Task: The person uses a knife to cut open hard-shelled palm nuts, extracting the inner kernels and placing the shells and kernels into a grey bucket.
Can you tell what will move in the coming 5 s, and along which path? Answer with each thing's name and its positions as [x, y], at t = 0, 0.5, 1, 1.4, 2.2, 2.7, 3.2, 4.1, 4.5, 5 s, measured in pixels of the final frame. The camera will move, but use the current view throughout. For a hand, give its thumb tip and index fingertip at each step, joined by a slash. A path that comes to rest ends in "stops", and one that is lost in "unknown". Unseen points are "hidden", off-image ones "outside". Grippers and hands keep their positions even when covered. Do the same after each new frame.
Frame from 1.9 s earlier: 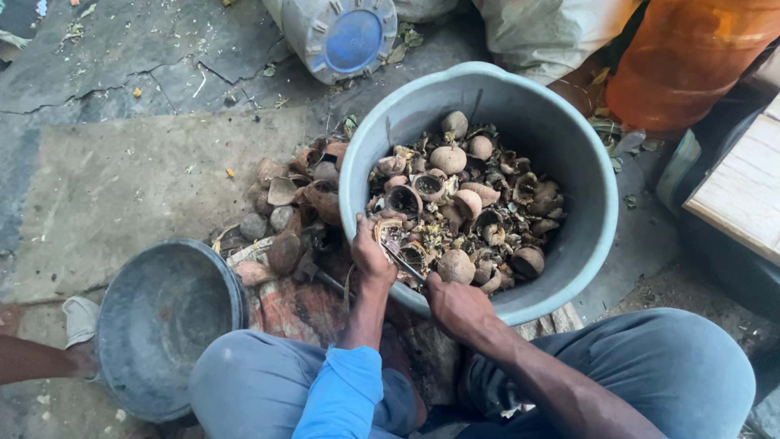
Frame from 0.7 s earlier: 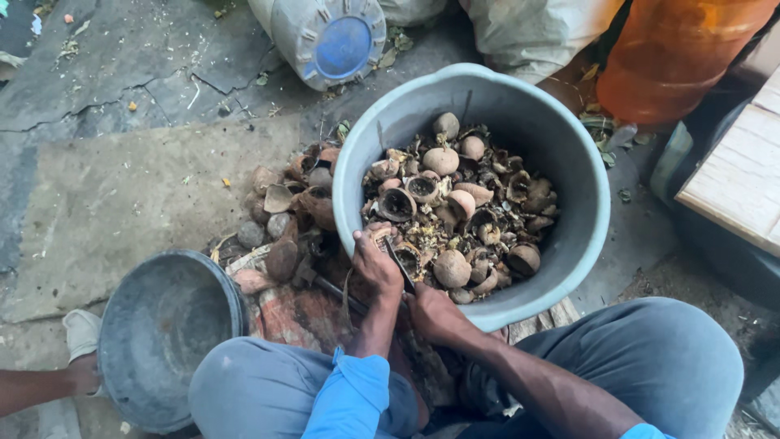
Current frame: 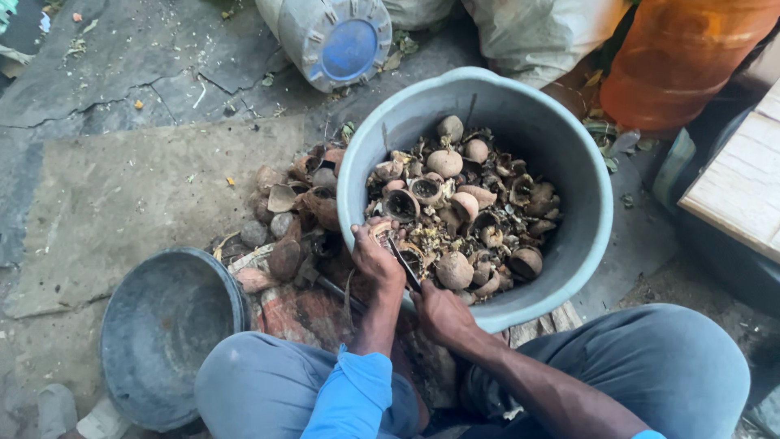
steel knife with dark handle: [407, 270] [418, 264] [456, 227] [449, 226] [441, 277] [433, 269] [427, 269] [429, 265] [433, 267] [424, 264]
broken nut shell with pale kernel: [380, 232] [387, 236] [426, 247] [432, 263] [403, 247] [405, 251] [399, 243] [395, 240] [407, 245] [402, 245]
left hand: [352, 225]/[379, 217] [356, 216]/[375, 209] [385, 223]/[419, 227] [422, 235]/[439, 238] [397, 228]/[409, 222] [389, 232]/[396, 226] [387, 232]/[397, 222] [376, 214]/[401, 209] [400, 224]/[416, 224] [385, 233]/[393, 225]
right hand: [414, 292]/[426, 294] [413, 283]/[415, 286] [440, 248]/[441, 239] [442, 241]/[448, 239] [469, 296]/[472, 300] [452, 287]/[453, 283] [455, 292]/[451, 283] [453, 285]/[446, 264] [470, 291]/[474, 292] [448, 288]/[449, 283]

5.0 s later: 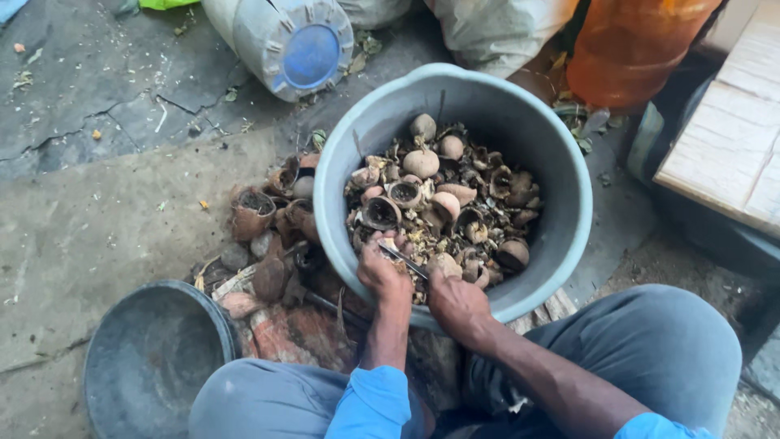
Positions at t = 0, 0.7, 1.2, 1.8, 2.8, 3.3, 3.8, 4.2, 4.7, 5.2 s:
broken nut shell with pale kernel: [389, 250] [381, 244] [383, 244] [368, 243] [381, 250] [386, 242] [388, 248] stops
left hand: [370, 240]/[378, 230] [368, 225]/[385, 215] [369, 235]/[377, 222] [346, 228]/[363, 211] [365, 240]/[371, 226] [366, 232]/[374, 219] [372, 238]/[379, 228] [363, 248]/[371, 239] [373, 235]/[382, 224] [366, 241]/[376, 230]
right hand: [440, 288]/[441, 283] [446, 285]/[437, 260] [455, 295]/[440, 260] [426, 293]/[422, 266] [436, 322]/[425, 275] [446, 311]/[429, 270] [441, 313]/[427, 272] [429, 306]/[418, 271] [447, 301]/[428, 269] [426, 301]/[416, 266]

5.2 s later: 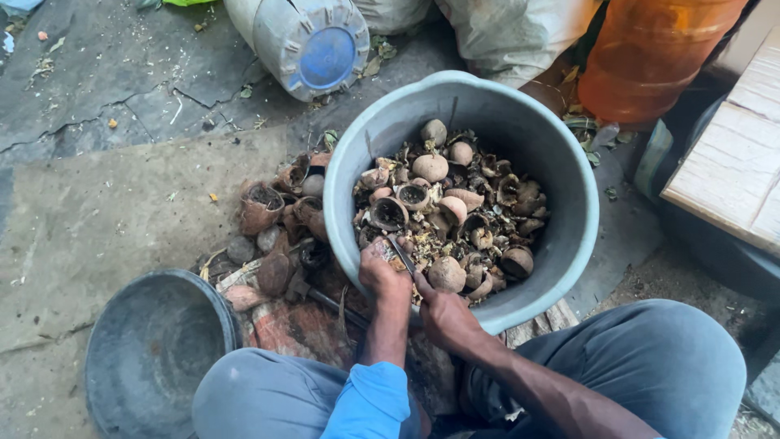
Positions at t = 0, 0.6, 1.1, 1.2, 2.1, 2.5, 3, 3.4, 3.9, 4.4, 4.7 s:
steel knife with dark handle: [408, 265] [438, 259] [426, 246] [429, 244] [393, 296] [394, 292] [407, 276] [397, 301] [392, 295] [395, 306] [393, 296]
broken nut shell with pale kernel: [389, 252] [409, 250] [414, 279] [408, 278] [375, 266] [374, 262] [374, 264] [373, 265] [378, 265] stops
left hand: [371, 241]/[382, 231] [392, 248]/[406, 222] [410, 254]/[424, 251] [394, 251]/[409, 245] [356, 247]/[366, 243] [358, 243]/[367, 229] [359, 237]/[376, 235] [353, 241]/[371, 234] [348, 241]/[378, 238] [355, 241]/[373, 239] [361, 241]/[377, 239]
right hand: [428, 305]/[419, 269] [423, 264]/[427, 259] [418, 268]/[429, 239] [425, 268]/[431, 248] [403, 321]/[400, 295] [409, 323]/[401, 288] [440, 311]/[424, 278] [408, 320]/[399, 294] [409, 329]/[401, 308] [404, 329]/[396, 311] [404, 322]/[396, 310]

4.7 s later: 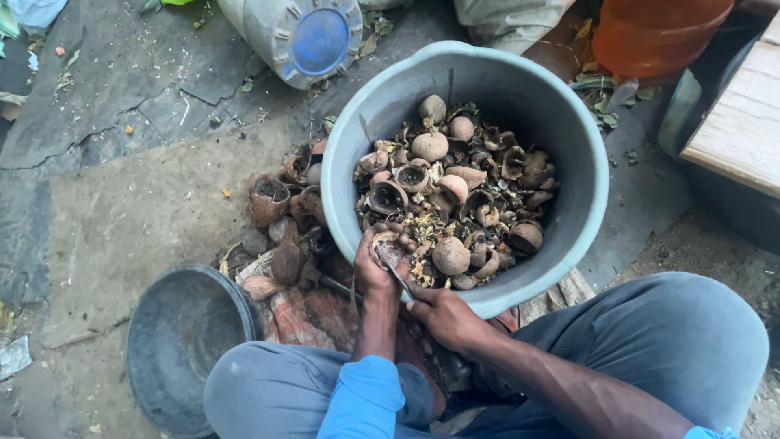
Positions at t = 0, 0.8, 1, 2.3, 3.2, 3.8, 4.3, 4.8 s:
steel knife with dark handle: [400, 279] [399, 275] [409, 263] [409, 280] [421, 287] [424, 269] [453, 255] [436, 263]
broken nut shell with pale kernel: [386, 250] [386, 250] [395, 256] [398, 244] [398, 245] [402, 242] stops
left hand: [365, 226]/[381, 223] [367, 228]/[382, 224] [377, 226]/[396, 218] [369, 221]/[388, 216] [374, 218]/[391, 214] [379, 218]/[396, 210] [391, 219]/[397, 198] [394, 232]/[406, 210]
right hand: [412, 304]/[405, 293] [413, 302]/[408, 286] [415, 285]/[408, 282] [419, 299]/[411, 275] [441, 310]/[432, 286] [434, 294]/[431, 277] [462, 274]/[458, 254] [447, 283]/[440, 271]

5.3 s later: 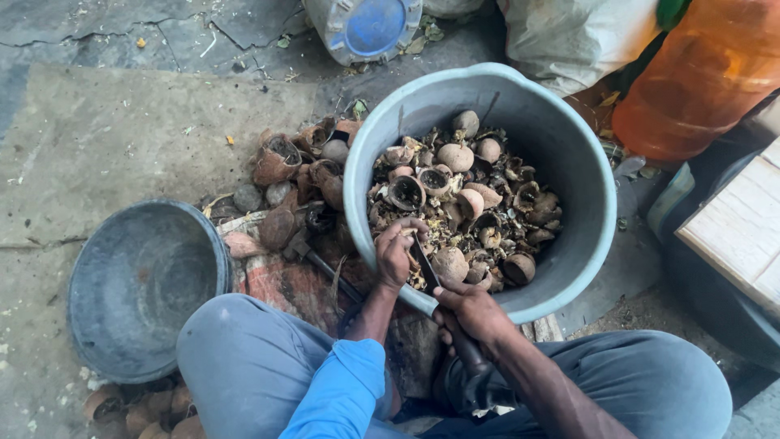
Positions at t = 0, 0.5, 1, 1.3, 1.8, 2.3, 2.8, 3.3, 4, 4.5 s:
steel knife with dark handle: [428, 271] [418, 269] [422, 279] [424, 267] [421, 270] [416, 257] [408, 258] [416, 258] [416, 260] [405, 257]
broken nut shell with pale kernel: [407, 240] [404, 240] [399, 239] [399, 238] [399, 241] [393, 235] [389, 235] [395, 237] [394, 237] [385, 239]
left hand: [406, 238]/[425, 227] [400, 236]/[414, 222] [394, 230]/[406, 220] [391, 225]/[410, 213] [393, 224]/[410, 214] [382, 214]/[393, 209] [379, 215]/[389, 214] [386, 216]/[401, 213] [384, 215]/[400, 211] [377, 224]/[388, 219]
right hand: [436, 291]/[432, 279] [418, 290]/[418, 273] [432, 287]/[421, 290] [429, 292]/[429, 277] [429, 295]/[431, 278] [437, 304]/[434, 263] [421, 297]/[421, 266] [442, 304]/[435, 262] [439, 301]/[430, 264] [422, 295]/[417, 265]

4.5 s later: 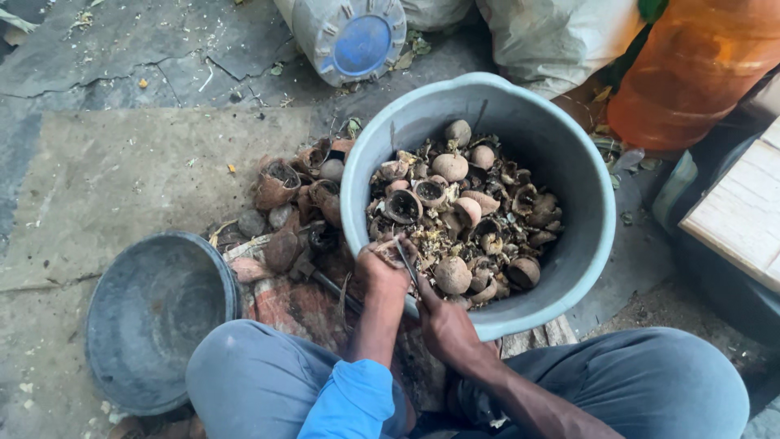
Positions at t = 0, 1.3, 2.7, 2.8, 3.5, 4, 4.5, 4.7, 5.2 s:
left hand: [380, 238]/[390, 232] [380, 237]/[394, 233] [386, 230]/[405, 227] [388, 236]/[403, 227] [386, 233]/[398, 225] stops
right hand: [429, 305]/[422, 276] [418, 304]/[414, 293] [433, 311]/[429, 274] [424, 295]/[421, 266] [445, 311]/[439, 270] [420, 303]/[417, 277] [444, 308]/[436, 269] [441, 308]/[435, 268] [428, 305]/[427, 275]

